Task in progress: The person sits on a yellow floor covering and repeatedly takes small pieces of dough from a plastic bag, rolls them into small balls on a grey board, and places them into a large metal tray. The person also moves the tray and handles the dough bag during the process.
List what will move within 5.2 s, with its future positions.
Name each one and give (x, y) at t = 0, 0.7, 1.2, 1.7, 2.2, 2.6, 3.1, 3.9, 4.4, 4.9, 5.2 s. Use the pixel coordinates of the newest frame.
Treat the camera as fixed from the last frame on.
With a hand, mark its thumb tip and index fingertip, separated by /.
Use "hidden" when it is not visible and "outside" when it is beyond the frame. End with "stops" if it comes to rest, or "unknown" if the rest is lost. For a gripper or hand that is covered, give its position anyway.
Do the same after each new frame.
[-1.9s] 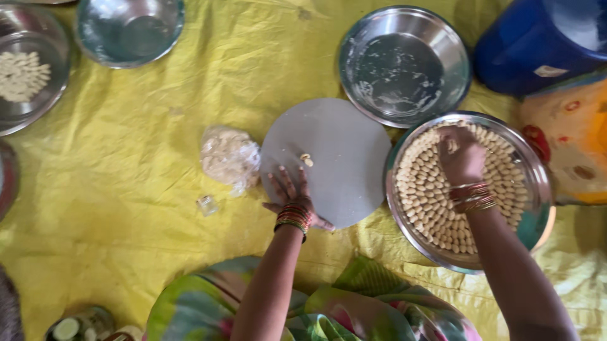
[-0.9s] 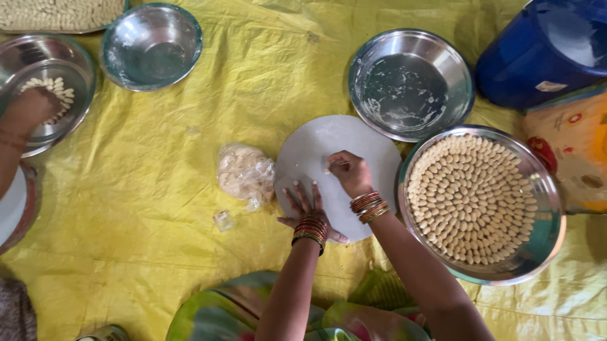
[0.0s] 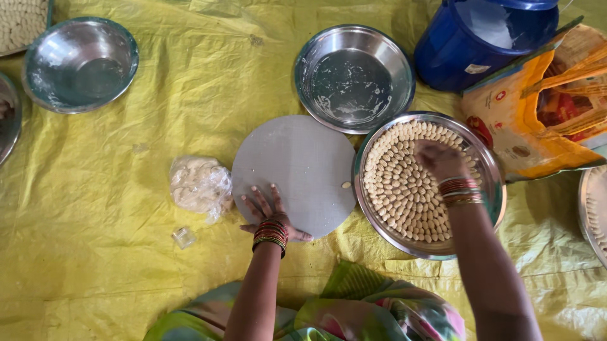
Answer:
small oval dough piece: (346, 186) (346, 186) (346, 186) (346, 186) (348, 183) (347, 178) (347, 172) hidden hidden hidden hidden
right hand: (418, 158)/(416, 156) (475, 139)/(476, 140) (470, 138)/(479, 140) (355, 187)/(349, 176) (346, 187)/(342, 177) (375, 168)/(374, 160) (351, 179)/(340, 170) (392, 149)/(392, 145) (479, 146)/(473, 141) (481, 144)/(474, 141) (481, 136)/(478, 142)

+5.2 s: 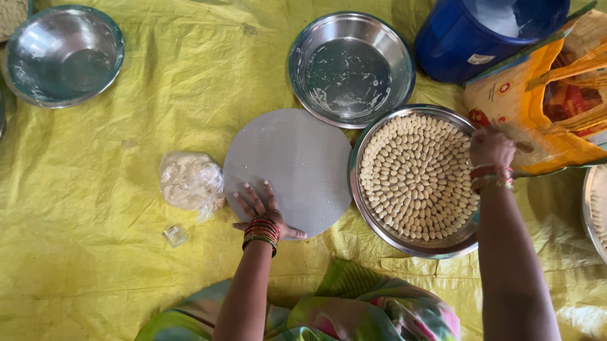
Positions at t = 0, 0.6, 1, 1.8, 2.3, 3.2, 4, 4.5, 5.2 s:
clear plastic bag of dough: (192, 182) (192, 182) (192, 182) (192, 182) (174, 186) (251, 181) (274, 202) (276, 209) (289, 226)
left hand: (307, 237)/(264, 181) (293, 234)/(251, 181) (294, 238)/(252, 182) (228, 192)/(208, 155) (148, 181)/(154, 179) (225, 189)/(232, 190) (278, 231)/(262, 215) (281, 231)/(268, 218) (345, 273)/(349, 266)
right hand: (481, 133)/(477, 139) (305, 248)/(304, 230) (297, 218)/(295, 197) (303, 215)/(296, 209) (298, 215)/(293, 207) (313, 200)/(309, 192) (307, 201)/(310, 195) (300, 227)/(302, 223) (296, 214)/(291, 206)

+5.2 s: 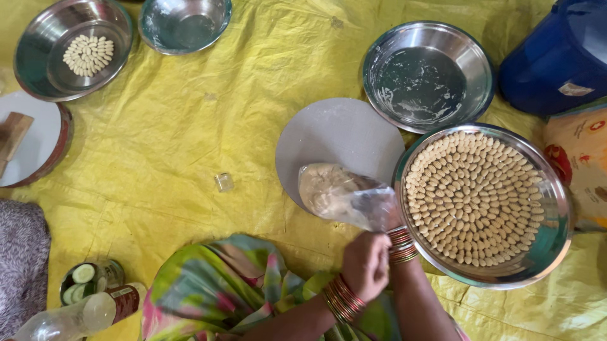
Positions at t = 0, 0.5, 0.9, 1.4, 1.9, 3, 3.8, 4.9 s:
clear plastic bag of dough: (340, 193) (350, 203) (358, 200) (353, 197) (348, 197) (337, 208) (322, 148) (264, 149)
fist-sized lump of dough: hidden hidden hidden hidden hidden (351, 207) (403, 180) (366, 190)
left hand: (381, 251)/(387, 242) (344, 248)/(338, 186) (347, 234)/(341, 176) (339, 216)/(347, 164) (330, 212)/(346, 159) (333, 204)/(343, 170) (322, 157)/(303, 130) (290, 157)/(288, 146)
right hand: (349, 198)/(346, 191) (365, 203)/(354, 192) (366, 199)/(359, 184) (343, 201)/(355, 180) (344, 210)/(346, 184) (367, 207)/(349, 196) (416, 186)/(410, 164) (365, 186)/(377, 180)

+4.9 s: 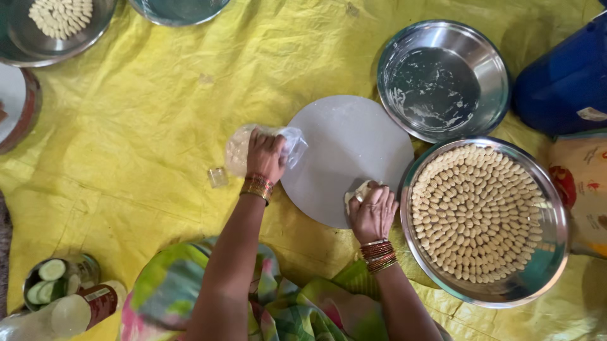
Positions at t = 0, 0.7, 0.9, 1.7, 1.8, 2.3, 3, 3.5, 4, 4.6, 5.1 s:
large round steel tray of dough pieces: (484, 223) (484, 223) (484, 223) (484, 223) (493, 222) (506, 237) (354, 58) (308, 52) (307, 36) stops
fist-sized lump of dough: (361, 196) (364, 196) (365, 191) (354, 186) (358, 182) (368, 184) (366, 195) (363, 189) (364, 186) (361, 166) (361, 211)
left hand: (282, 154)/(282, 142) (325, 157)/(308, 102) (323, 163)/(306, 109) (423, 175)/(404, 148) (428, 183)/(406, 171) (452, 191)/(429, 219) (304, 94)/(311, 111) (287, 92)/(289, 97) (332, 180)/(332, 159) (329, 187)/(329, 161) (323, 179)/(315, 154)
right hand: (361, 193)/(374, 186) (353, 191)/(383, 178) (355, 188)/(362, 177) (343, 192)/(349, 171) (346, 193)/(347, 178) (352, 194)/(351, 183) (349, 198)/(351, 187) (345, 192)/(365, 170) (348, 192)/(355, 184) (360, 143)/(364, 146) (343, 228)/(358, 210)

